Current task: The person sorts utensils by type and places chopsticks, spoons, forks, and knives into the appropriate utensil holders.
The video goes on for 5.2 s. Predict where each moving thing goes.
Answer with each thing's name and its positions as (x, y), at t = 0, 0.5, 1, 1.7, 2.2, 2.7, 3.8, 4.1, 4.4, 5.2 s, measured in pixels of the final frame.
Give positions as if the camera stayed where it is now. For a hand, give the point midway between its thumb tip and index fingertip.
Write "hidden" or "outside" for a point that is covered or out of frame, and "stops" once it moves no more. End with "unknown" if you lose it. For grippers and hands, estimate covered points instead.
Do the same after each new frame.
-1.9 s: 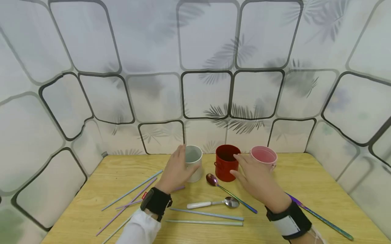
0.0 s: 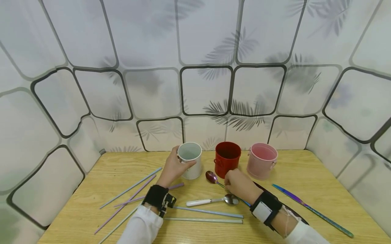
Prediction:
iridescent metal spoon: (224, 186) (223, 186) (222, 187) (220, 186) (221, 179) (215, 165) (206, 136) (198, 140) (193, 140) (188, 148)
right hand: (227, 188) (227, 188) (226, 189) (226, 188) (227, 184) (216, 169) (205, 135) (196, 139) (193, 144) (189, 154)

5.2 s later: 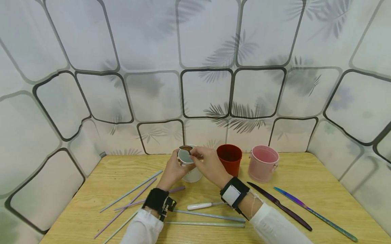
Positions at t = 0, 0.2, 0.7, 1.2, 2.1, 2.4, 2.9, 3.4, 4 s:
iridescent metal spoon: (189, 150) (189, 153) (187, 157) (184, 160) (180, 160) stops
right hand: (189, 157) (189, 158) (189, 162) (188, 163) (199, 155) (210, 153) (217, 162) (206, 183) (200, 202)

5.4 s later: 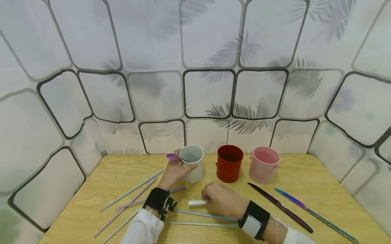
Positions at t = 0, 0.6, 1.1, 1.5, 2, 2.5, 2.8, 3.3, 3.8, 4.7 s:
white-handled steel spoon: (204, 202) (203, 187) (202, 169) (203, 158) (201, 149) (193, 153) (190, 156) (188, 159) stops
right hand: (204, 204) (200, 188) (199, 169) (202, 159) (200, 148) (192, 152) (190, 157) (188, 160) (188, 161) (196, 160)

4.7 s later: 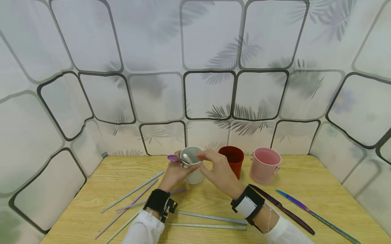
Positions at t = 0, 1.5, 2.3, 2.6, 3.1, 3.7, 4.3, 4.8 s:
left hand: (192, 160) (176, 156) (215, 148) (225, 146) (229, 150) (227, 153) stops
right hand: (196, 161) (255, 143) (265, 139) (267, 139) (266, 139) (267, 139) (274, 138) (276, 147)

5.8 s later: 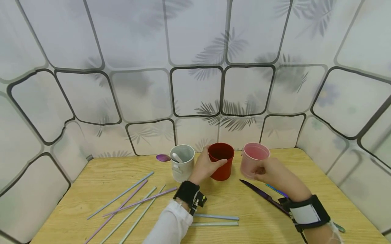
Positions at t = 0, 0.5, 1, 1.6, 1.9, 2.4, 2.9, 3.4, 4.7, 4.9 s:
dark metal table knife: (269, 199) (269, 199) (269, 199) (265, 198) (265, 198) (265, 198) (263, 194) (262, 195) (239, 171) (241, 165)
right hand: (252, 176) (253, 182) (256, 187) (253, 190) (255, 190) (255, 190) (258, 187) (257, 186) (238, 164) (242, 159)

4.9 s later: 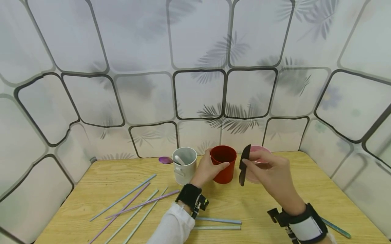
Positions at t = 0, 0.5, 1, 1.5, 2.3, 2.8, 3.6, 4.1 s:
dark metal table knife: (244, 166) (252, 154) (245, 153) (239, 154) (231, 159) (229, 161) stops
right hand: (244, 162) (254, 156) (246, 156) (241, 158) (233, 161) (230, 163) (260, 151) (272, 168)

